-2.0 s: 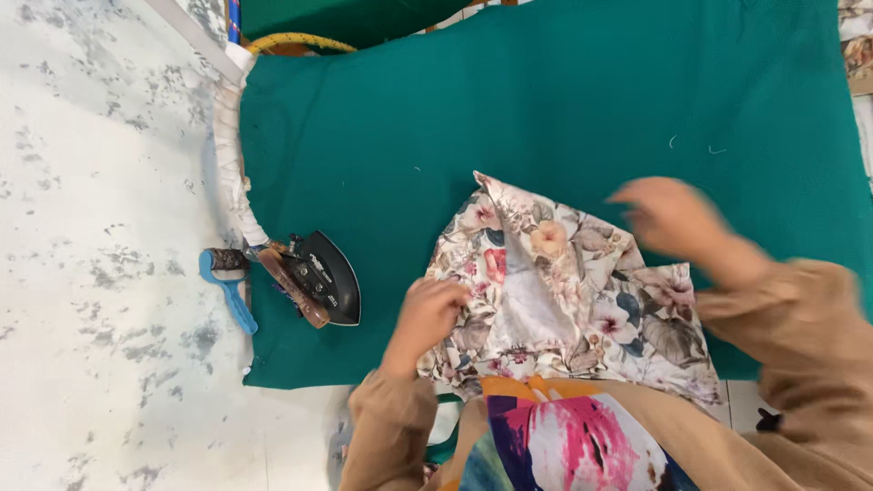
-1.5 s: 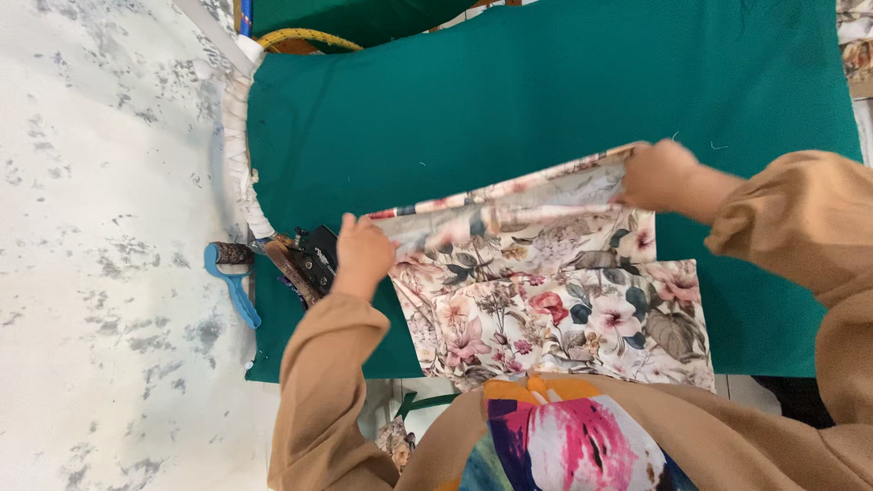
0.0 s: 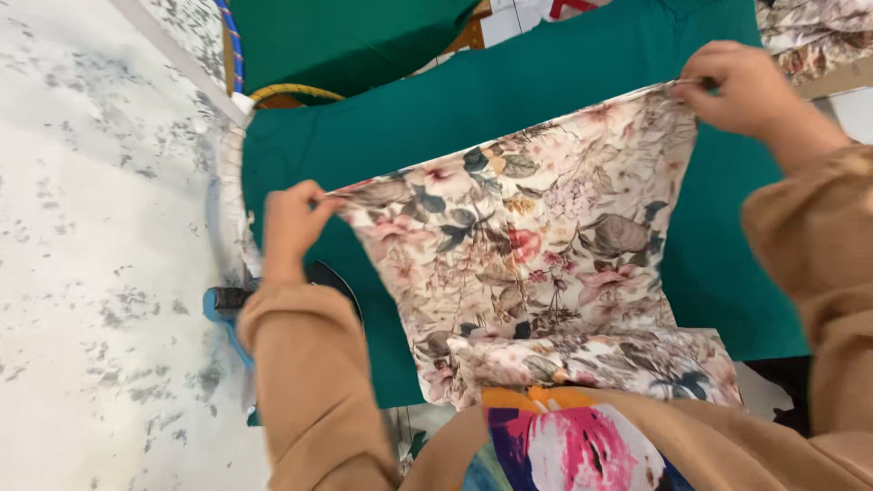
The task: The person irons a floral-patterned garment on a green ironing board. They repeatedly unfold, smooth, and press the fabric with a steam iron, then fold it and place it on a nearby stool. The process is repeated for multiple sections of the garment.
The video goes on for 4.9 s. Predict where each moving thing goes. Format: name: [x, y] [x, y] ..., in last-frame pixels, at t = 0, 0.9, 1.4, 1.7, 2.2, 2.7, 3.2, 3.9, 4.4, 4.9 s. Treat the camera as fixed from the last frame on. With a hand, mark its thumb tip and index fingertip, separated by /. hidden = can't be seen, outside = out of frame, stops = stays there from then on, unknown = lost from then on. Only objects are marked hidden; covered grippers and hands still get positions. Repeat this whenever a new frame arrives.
floral-patterned garment: [532, 252] [526, 269] [517, 266] [524, 260] [527, 266] [536, 261] [547, 254] [558, 279] [545, 280] [539, 275]
left hand: [344, 200]/[322, 204] [362, 224]/[365, 218] [380, 204]/[369, 207] [417, 235]/[413, 223] [471, 340]/[476, 337] [464, 312]/[454, 287] [462, 252]/[470, 244] [377, 294]/[368, 284] [367, 280]/[357, 283] [362, 314]/[363, 307]
right hand: [672, 89]/[684, 89] [650, 190]/[646, 187] [589, 141]/[600, 134] [623, 198]/[623, 163] [683, 332]/[682, 328] [647, 401]/[622, 386] [563, 349]/[544, 341] [787, 200]/[760, 203] [772, 211]/[768, 215] [741, 207]/[754, 201]

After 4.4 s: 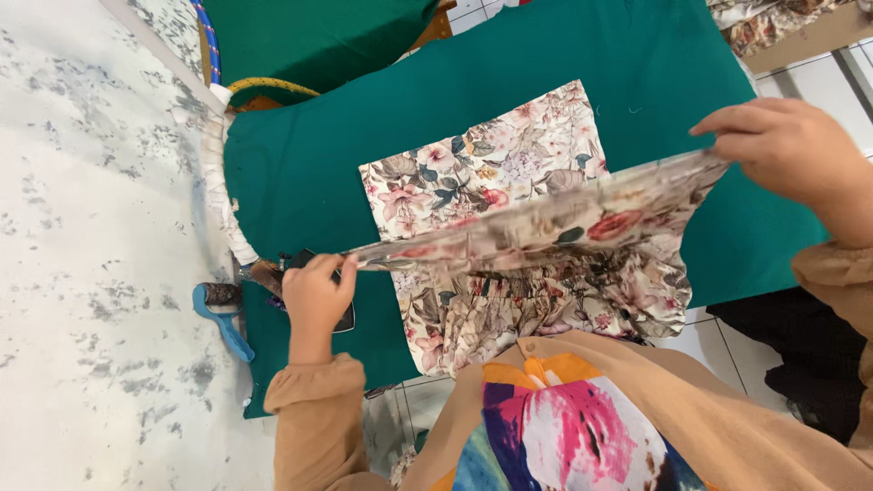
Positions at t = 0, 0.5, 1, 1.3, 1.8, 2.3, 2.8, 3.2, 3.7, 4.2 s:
floral-patterned garment: [525, 239] [519, 237] [520, 234] [518, 236] [510, 245] [507, 251] [509, 250] [517, 246] [547, 425] outside
left hand: [354, 258]/[345, 262] [351, 293]/[352, 285] [349, 299]/[349, 292] [336, 326]/[328, 327] [382, 206]/[373, 203] [356, 196]/[351, 191] [364, 188]/[357, 191] [347, 229]/[337, 211] [164, 479]/[170, 482] outside
right hand: [730, 150]/[727, 154] [705, 155]/[716, 148] [704, 152]/[709, 146] [695, 155]/[701, 146] [568, 144]/[568, 135] [563, 123]/[564, 115] [550, 117]/[563, 107] [614, 106]/[622, 106] [841, 246]/[856, 250] [826, 288]/[822, 295]

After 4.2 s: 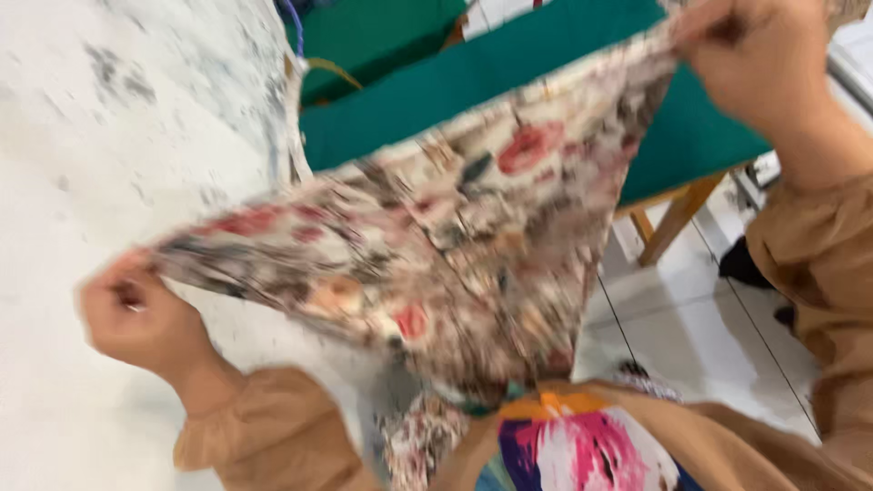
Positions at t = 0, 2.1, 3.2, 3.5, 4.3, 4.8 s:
floral-patterned garment: [457, 239] [489, 119] [516, 172] [520, 175] [520, 176] [512, 162]
black steam iron with wooden handle: [342, 194] [342, 194] [342, 194] [342, 194] [342, 219] [493, 154]
left hand: [166, 247]/[175, 249] [341, 34]/[343, 34] [451, 256]/[441, 261] [430, 265]/[426, 267] [336, 241]/[342, 224] [522, 205]/[513, 163]

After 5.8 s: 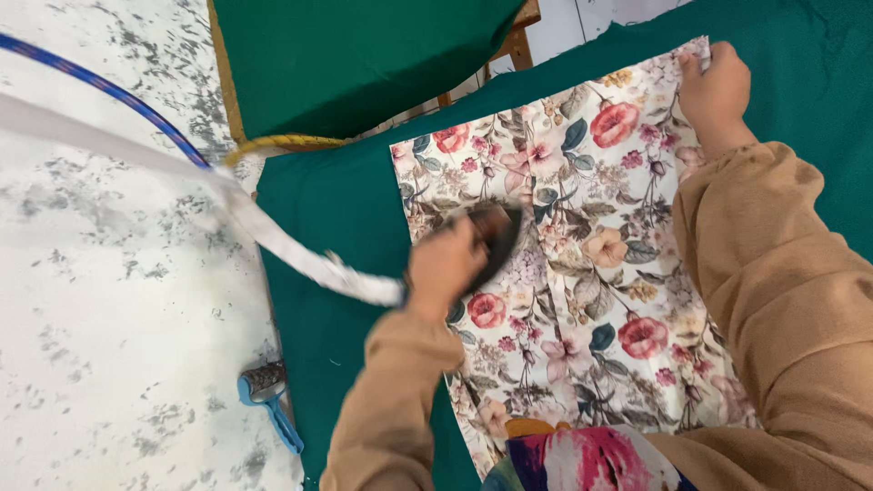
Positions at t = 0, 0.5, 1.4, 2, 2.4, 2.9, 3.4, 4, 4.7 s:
floral-patterned garment: [573, 252] [565, 264] [595, 291] [582, 283] [582, 289] [589, 288] [580, 279] [594, 300] [568, 262]
black steam iron with wooden handle: [475, 248] [418, 158] [640, 210] [552, 212] [514, 251] [591, 162] [503, 414] [730, 139] outside
left hand: [482, 247]/[461, 228] [425, 165]/[402, 136] [609, 215]/[606, 181] [529, 202]/[504, 164] [478, 257]/[466, 229] [541, 169]/[536, 132] [459, 377]/[456, 374] [652, 128]/[663, 79] [810, 427]/[819, 375]
right hand: [683, 48]/[703, 48] [665, 50]/[693, 50] [710, 336]/[737, 333] [729, 325]/[740, 326] [731, 329]/[736, 329] [723, 324]/[731, 322] [726, 364]/[742, 365] [721, 401]/[725, 403] [758, 424]/[762, 425]

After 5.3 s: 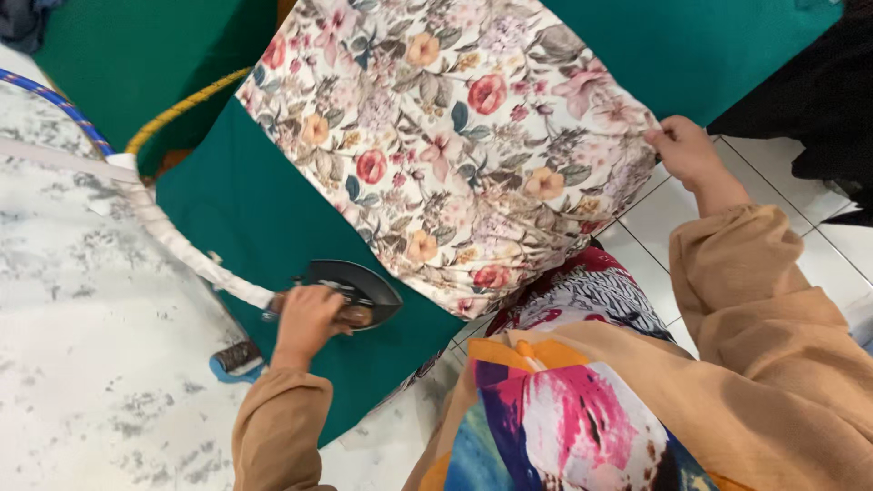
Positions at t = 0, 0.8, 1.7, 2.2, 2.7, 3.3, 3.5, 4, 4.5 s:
floral-patterned garment: [450, 143] [465, 145] [521, 215] [514, 209] [473, 164] [399, 139] [441, 164] [424, 94] [411, 110]
black steam iron with wooden handle: [344, 297] [293, 289] stops
left hand: [351, 331]/[342, 302] [500, 287]/[488, 273] [568, 372]/[526, 347] [465, 365]/[447, 364] [395, 326]/[372, 330] [322, 312]/[296, 302] [401, 389]/[385, 374] [277, 119]/[266, 115] [266, 73]/[266, 89]
right hand: [645, 129]/[649, 133] [624, 215]/[621, 201] [677, 313]/[686, 243] [692, 214]/[691, 211] [621, 95]/[605, 51] [539, 35]/[533, 20] [676, 156]/[641, 128] outside outside

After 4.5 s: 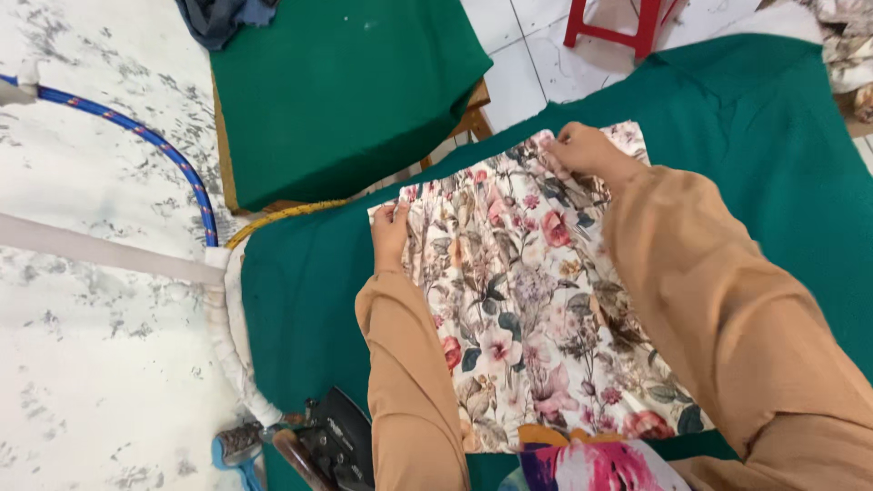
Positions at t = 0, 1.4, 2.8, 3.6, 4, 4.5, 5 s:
floral-patterned garment: [525, 300] [556, 408] [555, 374] [568, 404] [539, 396] [539, 396] [580, 351]
black steam iron with wooden handle: [327, 443] [327, 443] outside outside [364, 432] [456, 277] [483, 463]
left hand: [405, 193]/[396, 198] [535, 463]/[509, 422] outside outside/[383, 480] [387, 431]/[355, 414] [472, 292]/[461, 255] [482, 476]/[463, 429]
right hand: [527, 138]/[550, 144] [616, 438]/[608, 406] [743, 465]/[754, 467] [713, 470]/[710, 454] [490, 255]/[485, 236] [614, 207]/[620, 195] [784, 482]/[796, 483]

